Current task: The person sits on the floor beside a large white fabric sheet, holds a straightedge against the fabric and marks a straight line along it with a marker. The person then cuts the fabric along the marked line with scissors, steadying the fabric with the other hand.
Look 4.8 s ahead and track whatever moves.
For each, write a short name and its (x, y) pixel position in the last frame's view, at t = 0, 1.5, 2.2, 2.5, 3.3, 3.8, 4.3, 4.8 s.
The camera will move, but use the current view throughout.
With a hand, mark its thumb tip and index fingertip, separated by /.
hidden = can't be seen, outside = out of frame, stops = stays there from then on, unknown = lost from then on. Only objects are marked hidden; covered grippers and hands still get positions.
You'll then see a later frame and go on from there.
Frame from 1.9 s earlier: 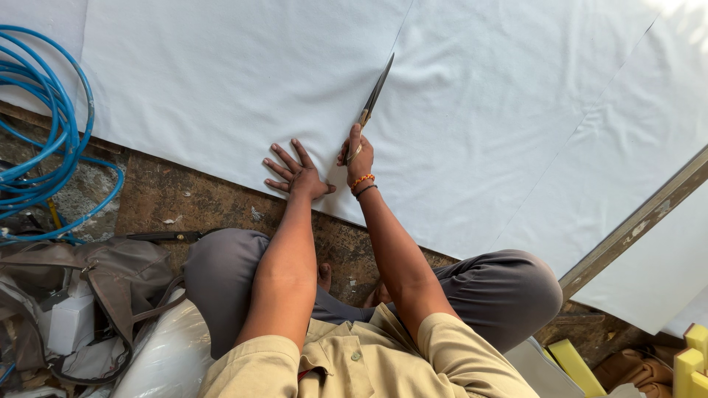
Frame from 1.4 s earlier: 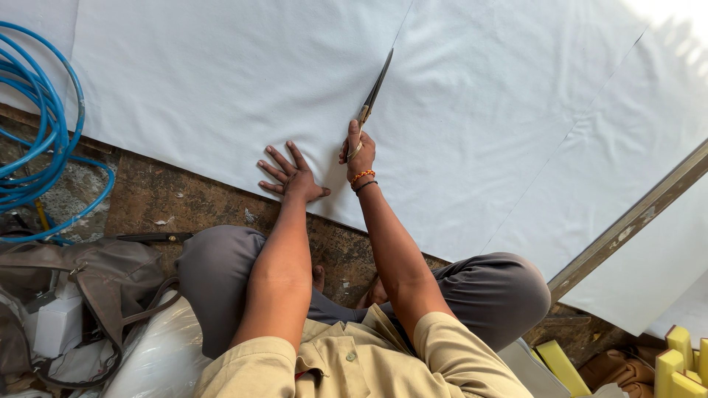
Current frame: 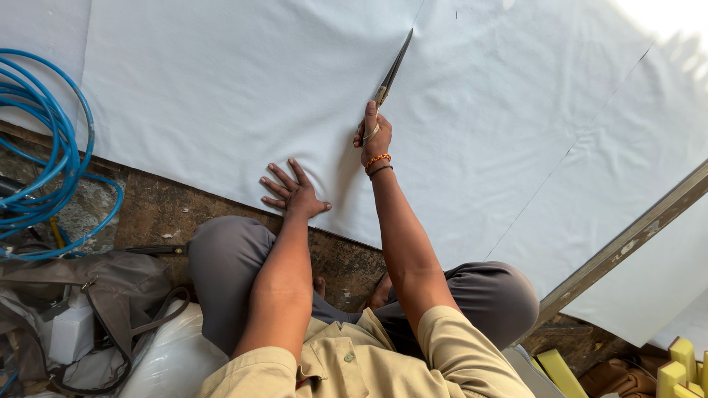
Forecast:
large metal tailor's scissors: (383, 92) (411, 36) (416, 27) (424, 13) (420, 19) (413, 38) (418, 28) (431, 3)
left hand: (332, 205)/(287, 154) (333, 207)/(289, 159) (333, 206)/(291, 161) (330, 210)/(287, 166) outside outside outside outside
right hand: (371, 88)/(364, 118) (408, 31)/(389, 69) (405, 20)/(395, 59) (422, 12)/(402, 51) (413, 30)/(394, 59) (404, 46)/(391, 75) (408, 35)/(396, 65) (421, 8)/(408, 41)

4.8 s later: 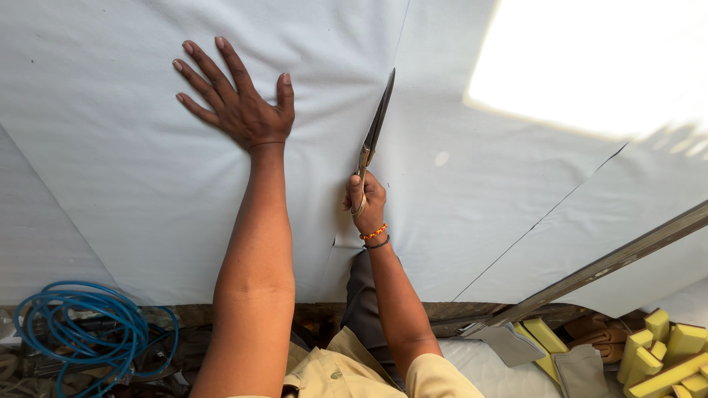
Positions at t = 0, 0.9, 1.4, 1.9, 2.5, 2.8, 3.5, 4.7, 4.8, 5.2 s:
large metal tailor's scissors: (367, 149) (380, 106) (389, 76) (399, 48) (414, 0) outside outside outside outside outside
right hand: (354, 175)/(351, 190) (367, 132)/(362, 154) (375, 105)/(370, 132) (386, 78)/(377, 109) (411, 34)/(388, 70) (417, 25)/(391, 59) (416, 7)/(398, 51) outside outside outside

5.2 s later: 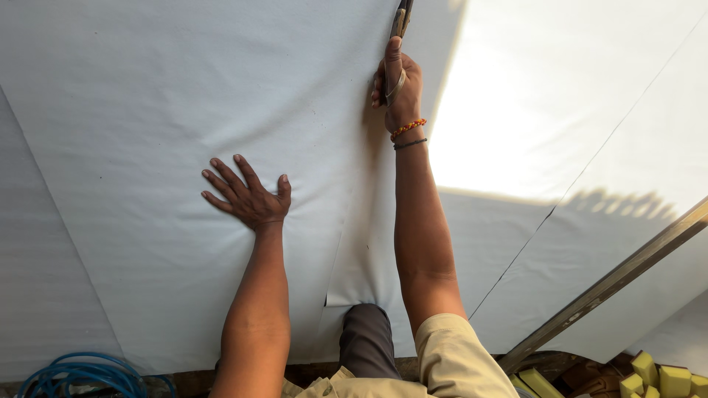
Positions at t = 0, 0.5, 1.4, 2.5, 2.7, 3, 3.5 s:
large metal tailor's scissors: (400, 18) outside (414, 2) outside outside outside outside
left hand: (281, 173)/(235, 156) (281, 173)/(235, 156) (280, 174)/(234, 157) (305, 53)/(252, 12) (314, 20)/outside (312, 23)/outside (311, 32)/outside
right hand: (395, 35)/(387, 73) (408, 10)/(390, 48) outside/(400, 1) outside/(399, 1) outside/(400, 4) outside/(396, 10) outside

